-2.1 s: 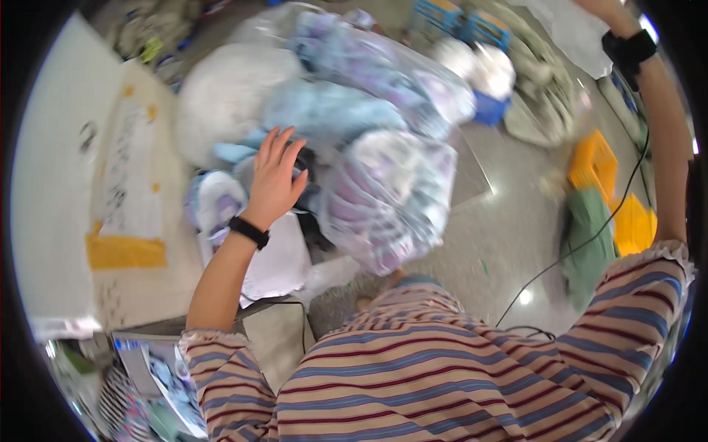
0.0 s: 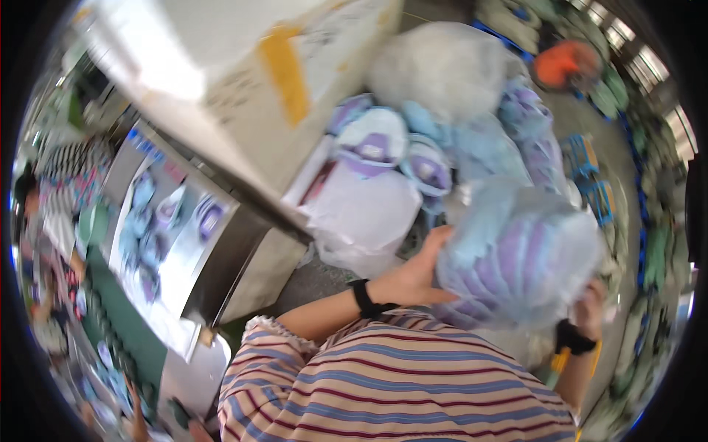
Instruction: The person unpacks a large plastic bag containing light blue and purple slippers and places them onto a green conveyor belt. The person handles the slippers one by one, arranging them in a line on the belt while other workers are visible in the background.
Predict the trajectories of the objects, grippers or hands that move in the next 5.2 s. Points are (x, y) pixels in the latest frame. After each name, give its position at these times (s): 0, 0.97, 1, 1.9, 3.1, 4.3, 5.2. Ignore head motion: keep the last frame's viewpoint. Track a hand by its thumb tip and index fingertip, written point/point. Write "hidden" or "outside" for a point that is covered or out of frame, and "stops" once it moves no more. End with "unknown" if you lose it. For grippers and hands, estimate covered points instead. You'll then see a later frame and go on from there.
plastic bag of blue and purple slipper uppers: (518, 256) (144, 290) (154, 301) stops
dark green shoe last: hidden hidden hidden (420, 229) (387, 287) outside (193, 424)
light blue slipper on a last: (433, 207) (433, 207) (433, 207) (433, 207) (419, 276) (178, 385) (183, 396)
left hand: (456, 299)/(458, 227) (190, 333)/(174, 322) (195, 335)/(185, 326) (311, 279)/(317, 268) (396, 319)/(375, 293) (281, 436)/(270, 437) (208, 409)/(207, 421)
right hand: (575, 300)/(583, 283) (114, 329)/(95, 301) (123, 337)/(101, 311) (488, 241)/(483, 214) (434, 287)/(416, 266) (182, 387)/(180, 375) (293, 337)/(293, 334)

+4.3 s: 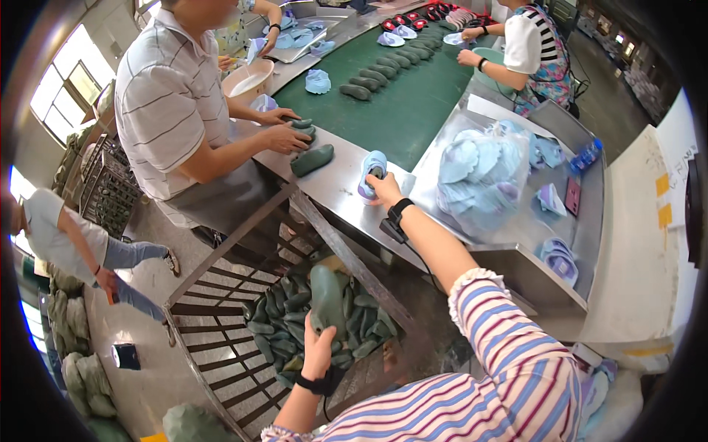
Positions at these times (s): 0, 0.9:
dark green shoe last: (326, 301) (335, 193)
light blue slipper on a last: (373, 173) (360, 179)
left hand: (335, 328)/(323, 304) (344, 211)/(322, 200)
right hand: (369, 178)/(379, 175) (467, 354)/(461, 348)

